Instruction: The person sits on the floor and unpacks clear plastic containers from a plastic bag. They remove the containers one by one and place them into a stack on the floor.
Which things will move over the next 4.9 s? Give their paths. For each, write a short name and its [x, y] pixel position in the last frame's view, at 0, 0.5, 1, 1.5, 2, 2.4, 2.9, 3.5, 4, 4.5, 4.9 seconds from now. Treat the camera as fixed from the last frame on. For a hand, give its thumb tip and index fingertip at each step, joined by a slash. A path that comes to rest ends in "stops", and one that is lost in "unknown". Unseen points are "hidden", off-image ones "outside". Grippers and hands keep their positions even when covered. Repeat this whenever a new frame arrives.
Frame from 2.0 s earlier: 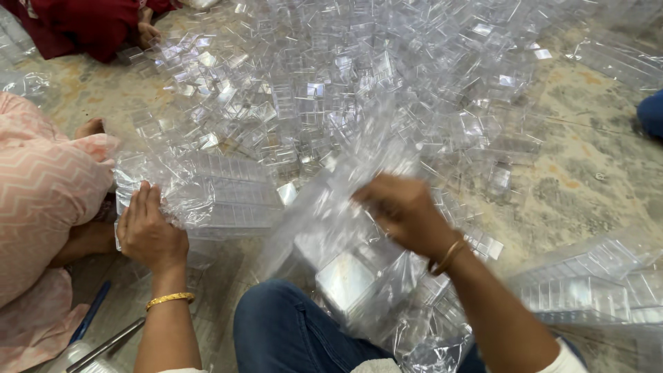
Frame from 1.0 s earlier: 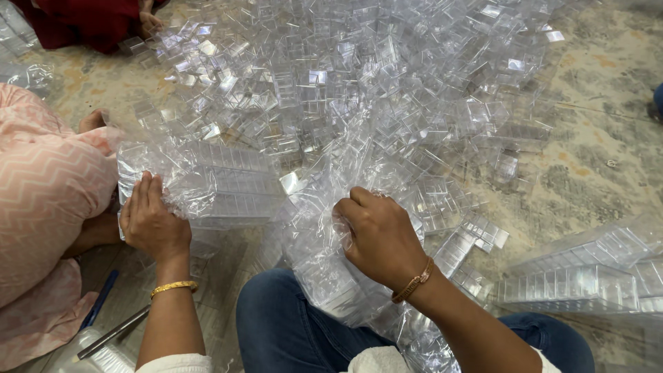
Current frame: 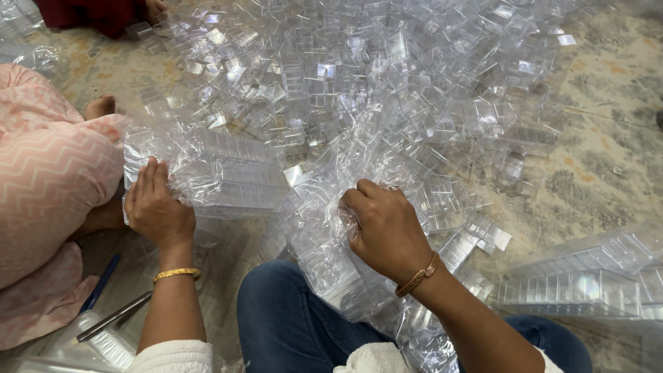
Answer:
clear bag filled with plastic containers: [207, 171] [207, 170] [206, 170] [205, 172] [207, 170] [213, 173] [72, 113] hidden hidden hidden hidden
clear bag filled with plastic containers: [337, 243] [344, 236] [340, 235] [341, 234] [341, 236] [340, 237] [339, 240] [334, 233] [236, 160] [203, 140] [200, 166]
left hand: [166, 184]/[165, 167] [168, 178]/[165, 163] [167, 184]/[165, 161] [167, 187]/[167, 163] [169, 187]/[165, 165] [171, 185]/[163, 169] [105, 159]/[49, 145] [295, 175]/[261, 132] [176, 93]/[173, 105] [114, 84]/[113, 93] [139, 146]/[133, 143]
right hand: [359, 220]/[348, 208] [360, 221]/[348, 204] [360, 223]/[350, 202] [360, 222]/[351, 201] [359, 221]/[351, 200] [360, 220]/[352, 201] [362, 221]/[349, 205] [282, 147]/[272, 141] [235, 163]/[219, 128] [255, 328]/[243, 305] [254, 331]/[241, 308]

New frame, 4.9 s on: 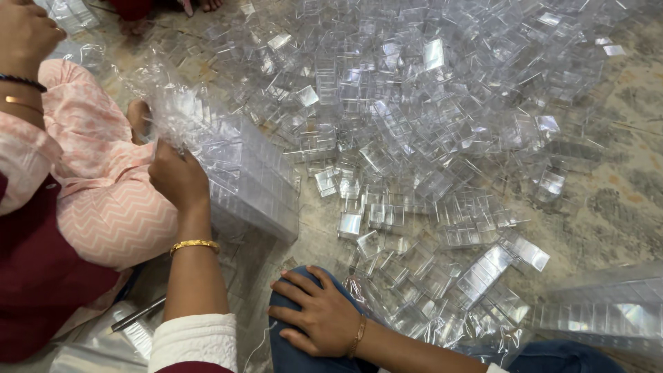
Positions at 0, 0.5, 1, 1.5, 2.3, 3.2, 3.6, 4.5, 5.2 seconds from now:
clear bag filled with plastic containers: [233, 166] [229, 172] [229, 175] [230, 176] [259, 174] hidden hidden hidden hidden
thin clear plastic bag: [456, 326] [456, 326] [456, 326] [456, 326] [465, 366] outside stops
left hand: [181, 145]/[176, 143] [176, 161]/[164, 151] [180, 163]/[178, 161] [173, 170]/[156, 158] [360, 259]/[361, 249] outside/[396, 362] outside outside/[337, 341] outside
right hand: [285, 336]/[273, 312] [282, 339]/[270, 314] [281, 340]/[269, 315] [275, 341]/[268, 318] [468, 364]/[467, 342] outside outside outside outside

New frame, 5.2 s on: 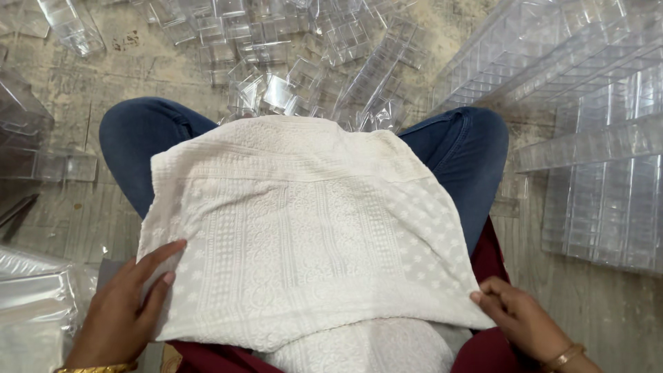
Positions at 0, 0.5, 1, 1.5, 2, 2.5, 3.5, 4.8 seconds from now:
thin clear plastic bag: [368, 116] [368, 116] [368, 116] [351, 137] [369, 139] [345, 141] [349, 146] [361, 115]
left hand: [171, 279]/[179, 246] [176, 218]/[168, 189] [211, 243]/[212, 196] [323, 162]/[324, 151] [283, 171]/[283, 153] [294, 158]/[291, 129] [303, 140]/[307, 109] [312, 162]/[315, 153]
right hand: [479, 298]/[483, 303] [440, 195]/[451, 182] [511, 214]/[526, 196] [353, 148]/[359, 122] [377, 117]/[382, 99] [345, 150]/[345, 128] [371, 132]/[370, 121] outside

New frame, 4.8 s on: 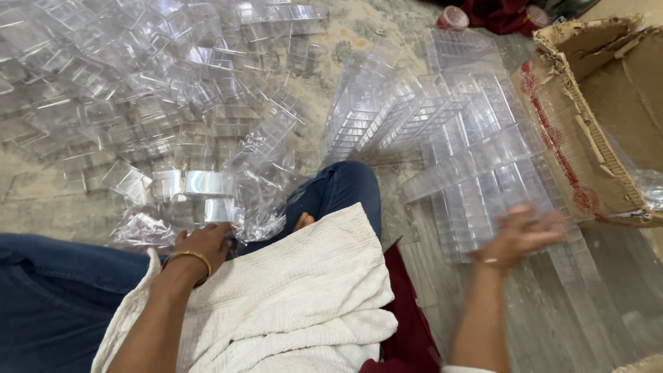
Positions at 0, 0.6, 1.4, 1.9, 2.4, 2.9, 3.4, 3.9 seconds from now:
thin clear plastic bag: [259, 197] [259, 197] [259, 197] [259, 197] [237, 188] [252, 252] [266, 291] [306, 236]
long stack of clear containers: [471, 164] [471, 164] [478, 161] [528, 176] hidden hidden hidden hidden
left hand: [226, 242]/[228, 232] [229, 238]/[232, 227] [222, 240]/[223, 229] [200, 218]/[203, 202] [270, 236]/[269, 215] [197, 228]/[203, 200] [238, 233]/[249, 217] [213, 187]/[211, 172]
right hand: [516, 205]/[548, 209] [514, 130]/[536, 110] [416, 194]/[448, 178] [492, 222]/[536, 213] [485, 203]/[519, 211] [313, 225]/[329, 171] [365, 190]/[342, 184] [379, 211]/[368, 205]

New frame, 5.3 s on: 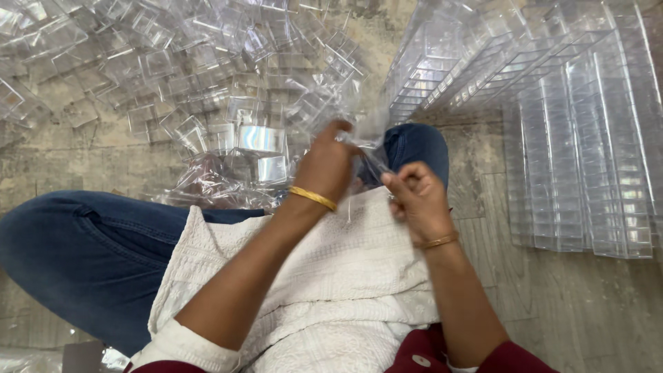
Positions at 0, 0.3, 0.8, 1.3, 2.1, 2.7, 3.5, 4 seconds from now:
thin clear plastic bag: [347, 140] [359, 149] [362, 151] [253, 152] [303, 144] [331, 133] [338, 98] [360, 109]
long stack of clear containers: [445, 67] [445, 67] [445, 67] [445, 67] [454, 108] [453, 155] [398, 149] [361, 145]
left hand: [351, 158]/[361, 151] [341, 172]/[362, 130] [300, 175]/[324, 126] [223, 161]/[212, 110] [277, 128]/[281, 110] [315, 116]/[335, 105] [399, 157]/[432, 111] [438, 194]/[480, 141]
right hand: [391, 177]/[399, 181] [416, 177]/[428, 156] [424, 148]/[429, 126] [420, 91]/[462, 32] [489, 137]/[506, 84] [508, 199]/[517, 164] [463, 207]/[481, 165] [435, 207]/[453, 171]

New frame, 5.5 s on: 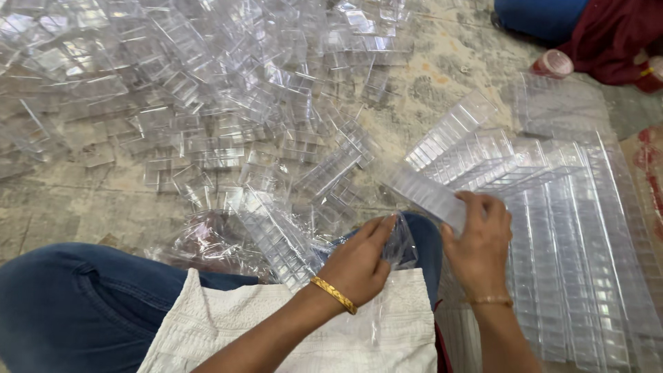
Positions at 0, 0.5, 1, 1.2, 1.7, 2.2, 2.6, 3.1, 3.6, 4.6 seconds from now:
thin clear plastic bag: [326, 259] [334, 260] [330, 242] [336, 238] [374, 258] [368, 260] [360, 251] [358, 254] [341, 254] [371, 273]
long stack of clear containers: [278, 238] [274, 235] [280, 219] [283, 227] [311, 266] [315, 272] [317, 274] [316, 271] [306, 264] [317, 266]
long stack of clear containers: [430, 197] [448, 205] [447, 272] [368, 238] [337, 232] [336, 239] [338, 240] [337, 243] [332, 240] [344, 242]
long stack of clear containers: [497, 171] [497, 171] [497, 171] [497, 171] [497, 171] [497, 171] [497, 171] [482, 265] [468, 293] [454, 302]
left hand: [382, 261]/[392, 214] [365, 242]/[383, 205] [405, 240]/[426, 213] [433, 270]/[449, 236] [498, 343]/[526, 286] [487, 336]/[513, 273] [476, 323]/[506, 265] [483, 302]/[503, 244] [460, 271]/[487, 227] [489, 352]/[519, 309]
right hand: [442, 226]/[459, 194] [480, 283]/[497, 260] [491, 321]/[509, 278] [430, 294]/[448, 259] [415, 284]/[419, 261] [538, 253]/[539, 237] [503, 177]/[527, 128] [491, 320]/[522, 297] [485, 345]/[490, 317] [559, 371]/[515, 352]

